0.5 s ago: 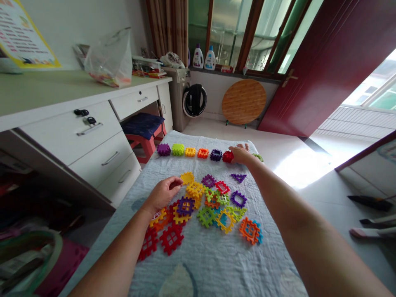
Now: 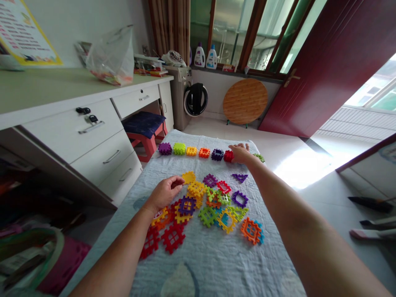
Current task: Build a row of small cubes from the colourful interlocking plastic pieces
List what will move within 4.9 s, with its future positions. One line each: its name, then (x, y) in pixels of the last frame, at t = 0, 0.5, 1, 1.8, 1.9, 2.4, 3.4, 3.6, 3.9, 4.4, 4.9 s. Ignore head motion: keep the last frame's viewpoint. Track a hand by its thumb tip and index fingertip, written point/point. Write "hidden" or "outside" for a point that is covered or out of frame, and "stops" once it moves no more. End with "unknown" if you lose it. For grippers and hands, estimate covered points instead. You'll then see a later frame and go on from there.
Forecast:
dark purple square frame piece: (239, 199) (239, 199) (240, 200) (244, 194) (243, 200) (243, 200) (243, 200) (239, 201) (237, 196) (244, 192) (243, 191)
dark purple square piece: (187, 205) (187, 205) (187, 205) (187, 205) (187, 205) (183, 208) (239, 190) (237, 191) (236, 192) (252, 182) (243, 188)
left hand: (184, 187)/(185, 184) (185, 187)/(185, 184) (184, 184)/(183, 181) (183, 185)/(183, 181) (182, 185)/(182, 180) (178, 183)/(178, 178) (180, 184)/(179, 179) stops
right hand: (232, 160)/(228, 149) (247, 181)/(244, 172) (240, 202)/(242, 196) (238, 189)/(240, 192) (231, 191)/(232, 192) (183, 217)/(183, 210) (236, 194)/(235, 186) (233, 200)/(234, 186) (234, 200)/(234, 186) (247, 185)/(249, 177) (240, 193)/(241, 183)

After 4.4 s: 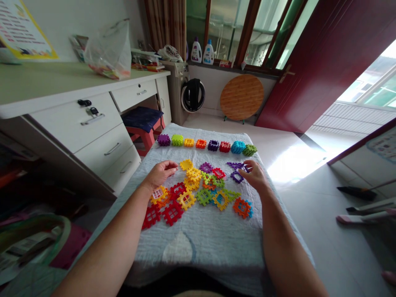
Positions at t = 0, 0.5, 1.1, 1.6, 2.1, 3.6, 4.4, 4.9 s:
dark purple square frame piece: (237, 177) (236, 176) (234, 177) (234, 177) (232, 177) (212, 142) stops
dark purple square piece: (244, 167) (236, 173) (234, 175) (234, 175) (232, 175) (212, 140) stops
left hand: (179, 170)/(178, 167) (180, 170)/(178, 167) (179, 170)/(178, 167) (179, 170)/(178, 167) (178, 170)/(178, 167) (179, 171)/(181, 170) (181, 174)/(182, 172) (186, 177)/(191, 175)
right hand: (239, 170)/(242, 164) (234, 178)/(235, 170) (233, 182)/(231, 169) (233, 182)/(233, 173) (232, 182)/(232, 173) (214, 147)/(214, 137) (222, 184)/(216, 175) (200, 191)/(198, 174)

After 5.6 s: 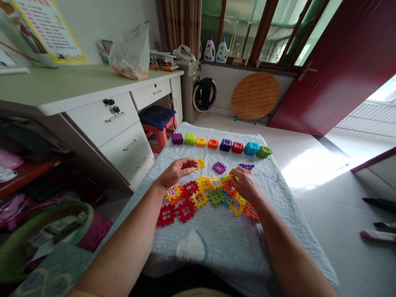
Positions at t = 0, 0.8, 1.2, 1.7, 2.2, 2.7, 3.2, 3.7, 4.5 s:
yellow window grid piece: (215, 183) (215, 183) (216, 183) (228, 179) (234, 191) (234, 192) (233, 193) stops
orange square frame piece: (229, 191) (229, 191) (229, 191) (229, 191) (229, 191) (235, 197) stops
right hand: (234, 179)/(229, 179) (233, 190)/(228, 192) (218, 192)/(212, 175) (223, 187)/(222, 173) (233, 200)/(228, 184) (230, 198)/(233, 189) (229, 203)/(231, 190) (230, 201)/(230, 188) (230, 205)/(228, 187)

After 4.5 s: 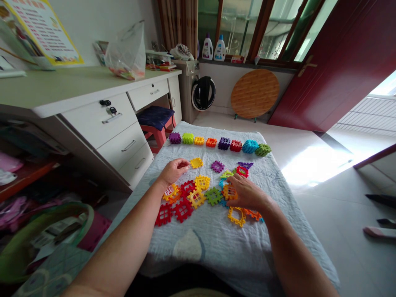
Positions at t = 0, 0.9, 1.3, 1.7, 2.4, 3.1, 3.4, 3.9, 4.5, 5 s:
yellow window grid piece: (230, 192) (231, 190) (230, 184) (224, 181) (213, 170) (202, 141) stops
yellow square piece: (196, 163) (196, 163) (196, 163) (196, 163) (196, 163) (196, 163) (196, 163) (196, 163) (196, 163) (204, 170)
orange square frame piece: (231, 195) (232, 192) (231, 186) (223, 181) (205, 186) stops
right hand: (228, 203)/(226, 185) (229, 198)/(229, 187) (229, 192)/(228, 182) (224, 189)/(217, 175) (213, 181)/(208, 167) (201, 146)/(203, 138) (198, 143)/(200, 136) (197, 144)/(200, 132) (206, 167)/(196, 158) (208, 165)/(203, 166)

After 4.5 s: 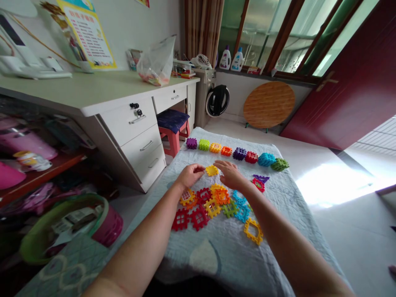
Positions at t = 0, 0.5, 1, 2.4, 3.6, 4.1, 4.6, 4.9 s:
yellow square piece: (212, 171) (221, 178) (224, 177) (224, 177) (222, 177) (222, 177) (221, 176) (219, 159)
orange square frame piece: (222, 196) (222, 196) (221, 195) (239, 187) hidden hidden (238, 188) (238, 188)
right hand: (222, 176)/(213, 166) (226, 175)/(220, 175) (221, 208)/(216, 187) (237, 191)/(237, 178) (220, 182)/(222, 171) (221, 181)/(222, 172) (221, 181)/(223, 173) (218, 163)/(220, 155)

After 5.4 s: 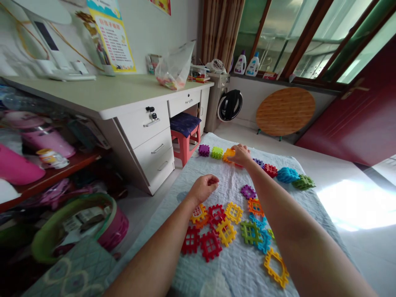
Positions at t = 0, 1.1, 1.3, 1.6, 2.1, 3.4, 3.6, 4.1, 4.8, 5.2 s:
orange square piece: (291, 262) (291, 262) (291, 262) (291, 262) (291, 262) (300, 251) (284, 234) (277, 230) (256, 198) (256, 193)
orange square frame piece: (256, 207) (256, 207) (256, 207) (256, 207) (259, 203) (262, 204) (262, 204) (262, 204) (257, 202) (257, 197)
right hand: (228, 158)/(231, 150) (234, 162)/(237, 149) (240, 186)/(237, 175) (259, 205)/(252, 198) (258, 205)/(252, 203) (297, 258)/(290, 247) (294, 231)/(286, 231) (275, 234)/(278, 224) (253, 204)/(256, 197) (253, 199)/(256, 191)

